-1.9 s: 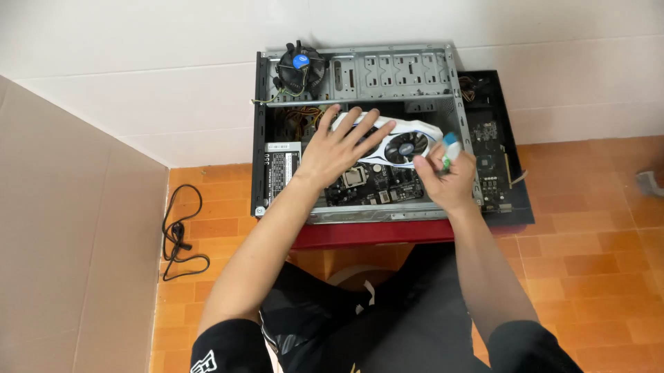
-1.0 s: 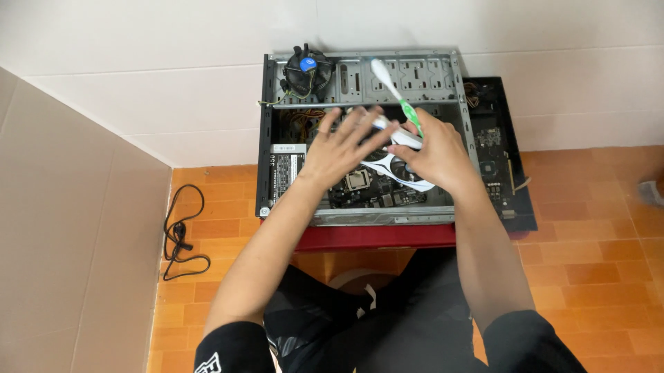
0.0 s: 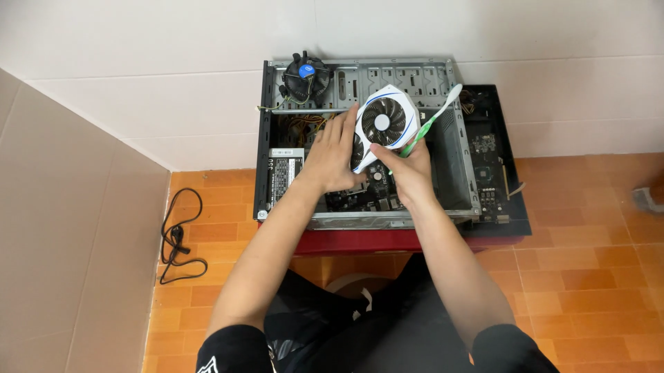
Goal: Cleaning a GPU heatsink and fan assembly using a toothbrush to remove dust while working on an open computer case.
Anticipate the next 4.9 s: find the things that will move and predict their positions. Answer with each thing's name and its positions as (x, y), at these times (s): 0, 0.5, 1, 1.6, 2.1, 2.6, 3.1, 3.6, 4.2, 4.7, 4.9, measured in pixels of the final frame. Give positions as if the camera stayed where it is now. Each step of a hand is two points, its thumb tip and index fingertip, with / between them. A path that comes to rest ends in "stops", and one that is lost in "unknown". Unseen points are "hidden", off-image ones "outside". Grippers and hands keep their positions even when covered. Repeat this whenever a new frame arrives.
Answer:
white dual-fan GPU cooler: (373, 135) (364, 124) (367, 126) (366, 130) (367, 131) (365, 127) (361, 126) (359, 125) (363, 130) (366, 135) (365, 136)
green and white toothbrush: (428, 124) (448, 121) (397, 149) (398, 155) (398, 149) (407, 142) (416, 138) (421, 137) (409, 145) (400, 148) (416, 140)
left hand: (364, 177)/(354, 104) (352, 161)/(347, 97) (350, 162)/(350, 96) (345, 169)/(355, 105) (347, 171)/(356, 107) (347, 165)/(351, 101) stops
right hand: (368, 148)/(394, 128) (402, 148)/(426, 145) (401, 159)/(405, 181) (404, 158)/(408, 187) (403, 154)/(410, 182) (412, 150)/(418, 178) (424, 144)/(420, 173) (427, 144)/(424, 173) (428, 145)/(421, 169) stops

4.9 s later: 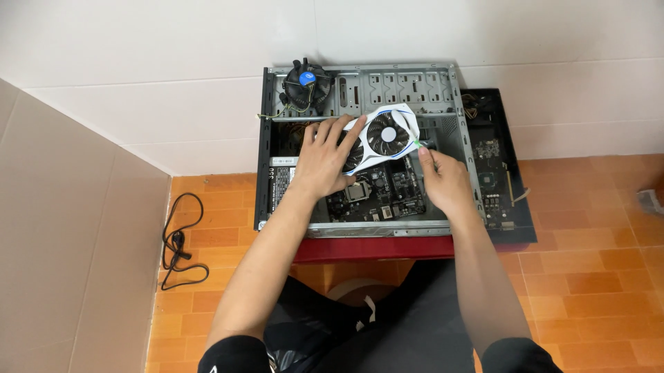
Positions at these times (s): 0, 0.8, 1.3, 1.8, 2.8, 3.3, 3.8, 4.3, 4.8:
white dual-fan GPU cooler: (367, 141) (372, 137) (373, 137) (372, 138) (363, 129) (360, 126) (356, 124) (361, 127) (363, 128)
green and white toothbrush: (419, 145) (408, 151) (409, 149) (407, 150) (409, 153) (405, 159) (403, 160) (401, 162) (407, 153)
left hand: (349, 178)/(363, 116) (357, 175)/(356, 111) (357, 176)/(356, 112) (357, 178)/(355, 114) (356, 166)/(345, 107) (356, 164)/(341, 105) (355, 161)/(339, 100) (353, 163)/(358, 116) (352, 163)/(355, 113)
right hand: (427, 151)/(421, 173) (414, 154)/(418, 183) (415, 154)/(423, 184) (415, 154)/(421, 184) (414, 159)/(411, 177) (413, 162)/(410, 185) (410, 164)/(409, 186) (406, 168)/(411, 190) (415, 159)/(411, 180)

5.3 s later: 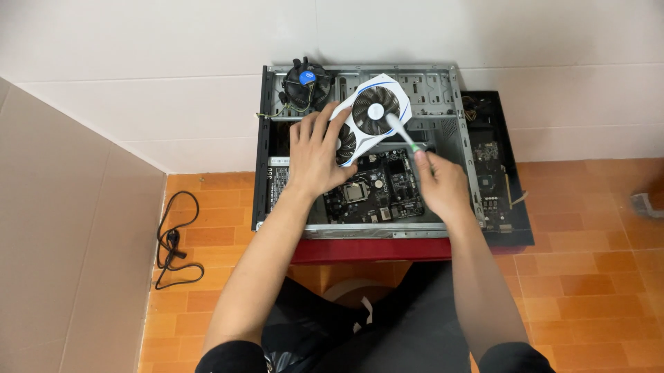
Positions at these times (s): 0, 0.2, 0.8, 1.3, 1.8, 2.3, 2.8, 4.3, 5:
white dual-fan GPU cooler: (358, 124) (360, 126) (351, 117) (360, 128) (362, 130) (366, 132) (367, 133) (382, 148) (385, 147)
green and white toothbrush: (415, 147) (421, 142) (408, 153) (417, 151) (417, 150) (435, 141) (434, 138) (456, 164) (455, 145)
left hand: (350, 162)/(349, 108) (349, 162)/(351, 109) (354, 158)/(335, 100) (359, 164)/(356, 117) (360, 167)/(358, 120) (362, 174)/(362, 125) (363, 174)/(359, 121) (372, 171)/(365, 125) (366, 165)/(362, 145)
right hand: (421, 152)/(418, 179) (429, 148)/(425, 178) (411, 157)/(414, 179) (421, 153)/(423, 181) (421, 153)/(420, 178) (441, 144)/(427, 170) (440, 141)/(429, 170) (419, 158)/(434, 140) (421, 152)/(429, 133)

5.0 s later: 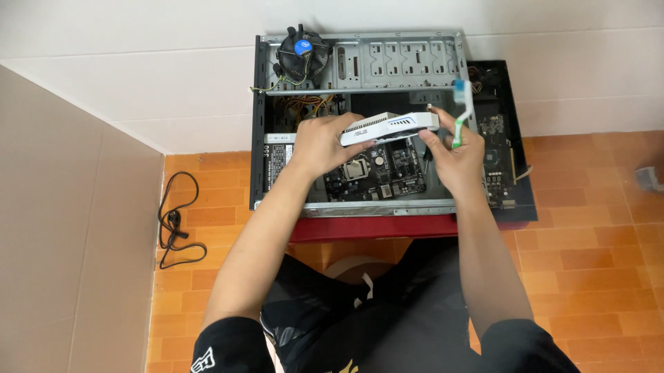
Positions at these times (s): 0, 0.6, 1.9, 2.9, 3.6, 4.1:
white dual-fan GPU cooler: (386, 127) (358, 114) (367, 123) (370, 120) (368, 117) (364, 107)
green and white toothbrush: (459, 124) (400, 144) (413, 128) (403, 142) (424, 123) (432, 118)
left hand: (366, 146)/(363, 125) (341, 126)/(340, 103) (346, 129)/(352, 111) (347, 126)/(351, 108) (348, 126)/(347, 106) (353, 125)/(340, 102)
right hand: (424, 132)/(432, 112) (399, 149)/(406, 169) (410, 138)/(416, 158) (399, 149)/(408, 165) (419, 132)/(423, 156) (428, 127)/(429, 150)

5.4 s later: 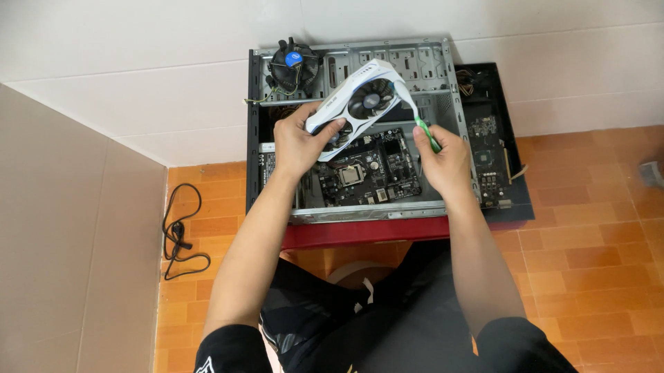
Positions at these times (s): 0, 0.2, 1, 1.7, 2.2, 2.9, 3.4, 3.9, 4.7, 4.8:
white dual-fan GPU cooler: (353, 112) (353, 111) (364, 130) (375, 153) (378, 147) (374, 127) (361, 111) (359, 109) (362, 113) (362, 113)
green and white toothbrush: (420, 122) (400, 134) (441, 119) (462, 109) (469, 109) (457, 107) (396, 136) (406, 128) (410, 126) (420, 121)
left hand: (343, 122)/(327, 108) (343, 120)/(328, 105) (353, 136)/(340, 108) (359, 149)/(354, 134) (363, 195)/(364, 122) (353, 163)/(358, 100) (349, 148)/(338, 87) (348, 146)/(336, 86) (349, 147)/(343, 89) (349, 148)/(343, 89)
right hand: (416, 130)/(418, 153) (397, 142)/(405, 158) (415, 131)/(433, 145) (422, 132)/(440, 137) (427, 129)/(446, 130) (428, 127)/(440, 131) (398, 145)/(406, 166) (404, 138)/(409, 160) (407, 135)/(415, 160) (418, 128)/(425, 156)

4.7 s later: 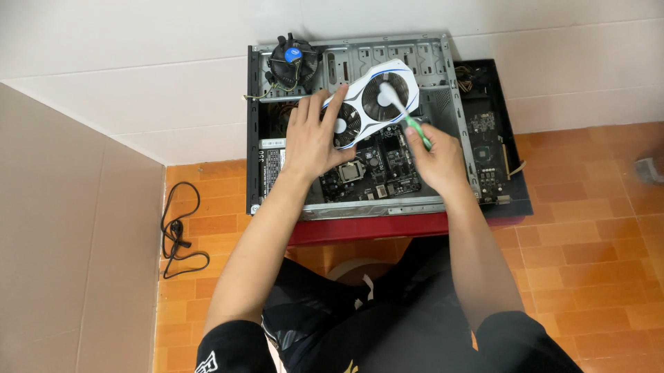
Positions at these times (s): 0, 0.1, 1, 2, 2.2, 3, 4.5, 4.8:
white dual-fan GPU cooler: (363, 109) (363, 109) (366, 110) (366, 111) (365, 111) (352, 95) (360, 104) (362, 107)
left hand: (350, 143)/(344, 85) (350, 145)/(344, 85) (351, 145)/(347, 86) (351, 147)/(347, 86) (352, 147)/(347, 87) (359, 140)/(329, 80) (347, 138)/(341, 82) (347, 140)/(344, 83)
right hand: (408, 130)/(416, 155) (418, 124)/(425, 151) (400, 135)/(414, 159) (403, 134)/(414, 161) (422, 122)/(426, 154) (409, 127)/(416, 155) (417, 125)/(422, 156) (401, 135)/(410, 161)

